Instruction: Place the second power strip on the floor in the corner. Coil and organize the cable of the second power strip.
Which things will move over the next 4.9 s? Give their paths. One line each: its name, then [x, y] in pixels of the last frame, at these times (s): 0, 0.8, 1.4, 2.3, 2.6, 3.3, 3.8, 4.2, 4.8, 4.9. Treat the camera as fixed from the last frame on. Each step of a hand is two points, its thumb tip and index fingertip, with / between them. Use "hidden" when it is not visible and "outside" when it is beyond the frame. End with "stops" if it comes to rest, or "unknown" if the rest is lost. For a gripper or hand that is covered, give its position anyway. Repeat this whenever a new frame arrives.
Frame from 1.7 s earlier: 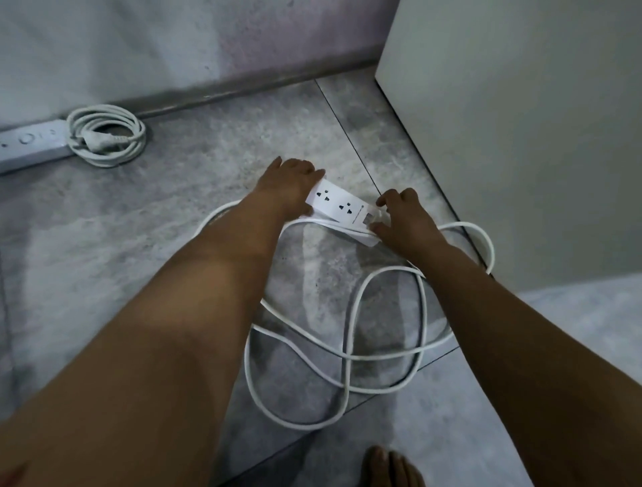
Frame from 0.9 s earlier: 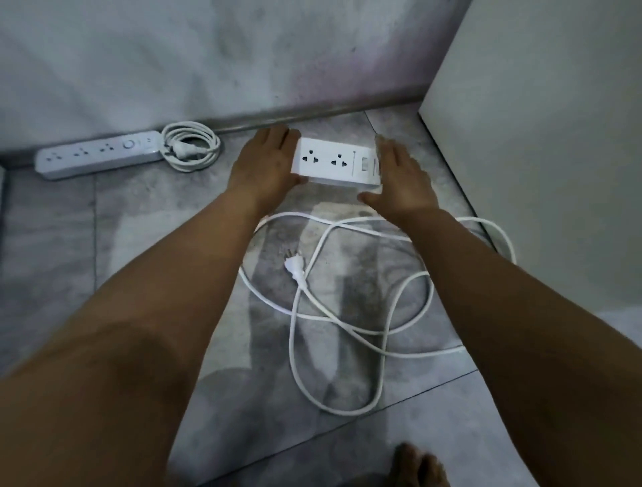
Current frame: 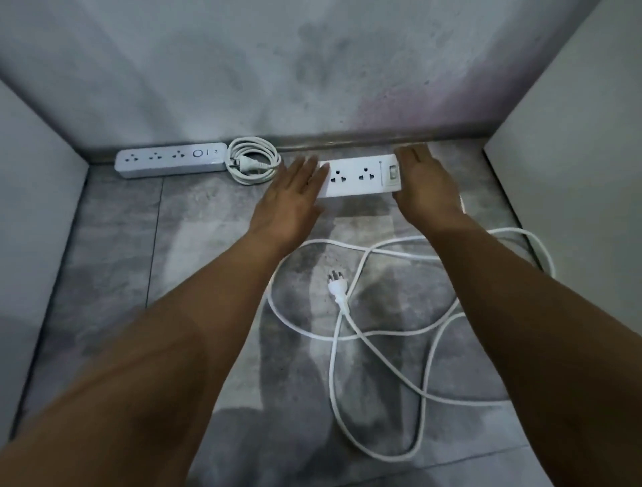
white three-socket power strip: [351, 177] [326, 134] [320, 140] [328, 150] stops
white power cable with plug: [386, 321] [386, 321] [386, 321] [386, 321] [396, 292] [389, 274] [393, 249] [371, 258] [365, 246] [365, 246]
left hand: [316, 207]/[319, 164] [313, 170]/[302, 141] [318, 174]/[301, 145] [339, 247]/[330, 215] [346, 254]/[347, 223] [358, 215]/[346, 220] [344, 171]/[356, 193] [334, 123]/[343, 176] [286, 119]/[284, 159] [281, 122]/[282, 159]
right hand: [404, 189]/[401, 157] [369, 151]/[367, 126] [361, 161]/[361, 133] [357, 271]/[377, 270] [361, 303]/[365, 298] [386, 230]/[378, 210] [373, 164]/[378, 144] [356, 188]/[344, 174] [389, 180]/[401, 203] [390, 184]/[396, 203]

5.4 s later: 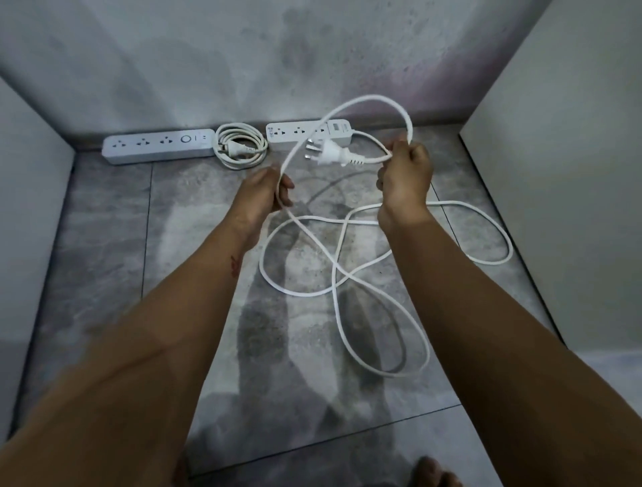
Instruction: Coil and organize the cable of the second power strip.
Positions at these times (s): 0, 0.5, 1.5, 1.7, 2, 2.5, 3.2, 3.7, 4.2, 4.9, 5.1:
white power cable with plug: [346, 216] [347, 208] [325, 234] [324, 234] [325, 229] [325, 226] [323, 220] [326, 216] [318, 225] [326, 219] [335, 207]
left hand: [274, 164]/[291, 185] [307, 164]/[324, 163] [320, 174]/[322, 191] [324, 182]/[319, 196] [319, 179]/[324, 186] [317, 165]/[336, 166] [302, 159]/[319, 165] [308, 165]/[325, 187] [316, 174]/[326, 195] [310, 173]/[319, 190] [314, 162]/[325, 187]
right hand: [398, 137]/[384, 148] [340, 183]/[340, 191] [334, 168]/[336, 182] [331, 171]/[335, 183] [323, 173]/[330, 176] [332, 181]/[348, 170] [324, 177]/[334, 175] [346, 171]/[351, 184] [328, 188]/[337, 200] [350, 199]/[352, 204] [366, 194]/[359, 196]

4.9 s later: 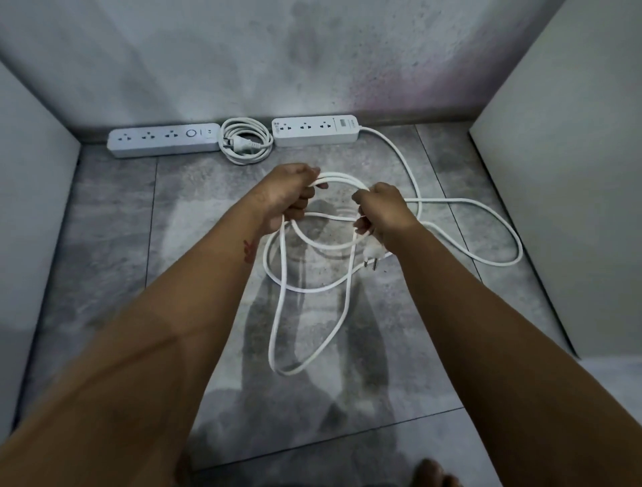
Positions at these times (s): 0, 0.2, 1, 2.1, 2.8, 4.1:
white power cable with plug: [331, 216] [340, 204] [350, 200] [344, 182] [336, 224] [349, 190]
left hand: [316, 169]/[325, 186] [321, 158]/[331, 184] [323, 160]/[334, 184] [301, 158]/[314, 164] [333, 149]/[336, 183] [338, 149]/[343, 175]
right hand: [357, 197]/[359, 202] [373, 192]/[365, 194] [379, 180]/[371, 184] [340, 200]/[334, 203] [342, 188]/[354, 186] [379, 169]/[375, 173]

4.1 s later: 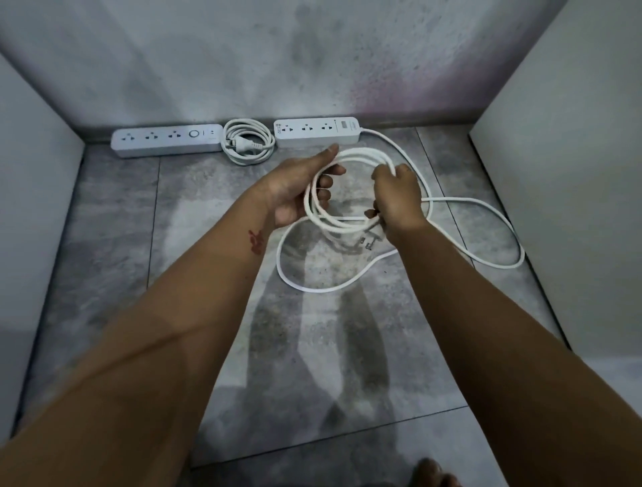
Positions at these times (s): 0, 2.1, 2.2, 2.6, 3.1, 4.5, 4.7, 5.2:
white power cable with plug: [350, 191] [379, 160] [376, 165] [362, 184] [352, 205] [362, 187] [357, 194] [369, 189]
left hand: [339, 150]/[344, 176] [332, 161]/[363, 180] [328, 162]/[360, 177] [326, 159]/[338, 178] [349, 150]/[352, 179] [346, 165]/[346, 178] [341, 142]/[338, 175] [344, 148]/[353, 184]

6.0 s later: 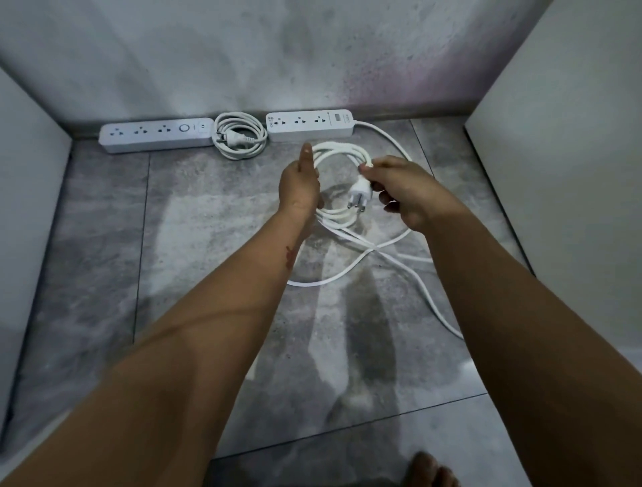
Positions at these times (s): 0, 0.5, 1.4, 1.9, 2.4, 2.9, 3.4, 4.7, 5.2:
white power cable with plug: [339, 186] [350, 178] [378, 164] [354, 164] [351, 185] [368, 180] [365, 173] [349, 206] [366, 198]
left hand: [305, 143]/[319, 174] [319, 138]/[333, 166] [334, 155]/[356, 196] [314, 156]/[342, 178] [333, 159]/[347, 176] [334, 153]/[354, 185] [330, 156]/[344, 175] [339, 161]/[344, 186] [337, 158]/[358, 195]
right hand: [361, 168]/[360, 173] [364, 169]/[377, 166] [402, 158]/[403, 153] [368, 173]/[371, 180] [350, 160]/[374, 156] [380, 140]/[377, 157] [395, 146]/[382, 160] [386, 157]/[372, 182] [410, 154]/[394, 183]

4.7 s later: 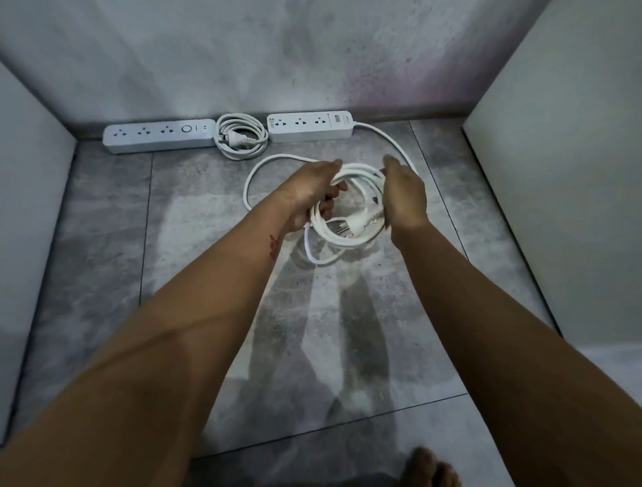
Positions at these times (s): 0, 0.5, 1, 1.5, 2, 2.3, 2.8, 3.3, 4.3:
white power cable with plug: [348, 205] [365, 197] [369, 180] [359, 203] [381, 163] [389, 153] [349, 171] [354, 205] [376, 173]
left hand: [339, 161]/[344, 185] [337, 158]/[357, 194] [333, 149]/[358, 182] [350, 153]/[364, 175] [328, 159]/[355, 203] [350, 154]/[377, 194] [325, 132]/[337, 159] [330, 126]/[354, 175] [355, 146]/[361, 169]
right hand: [384, 156]/[371, 181] [408, 154]/[392, 182] [415, 168]/[392, 181] [365, 137]/[367, 173] [436, 117]/[414, 154] [436, 143]/[402, 154] [381, 169]/[381, 176] [368, 144]/[378, 181] [424, 161]/[413, 165]

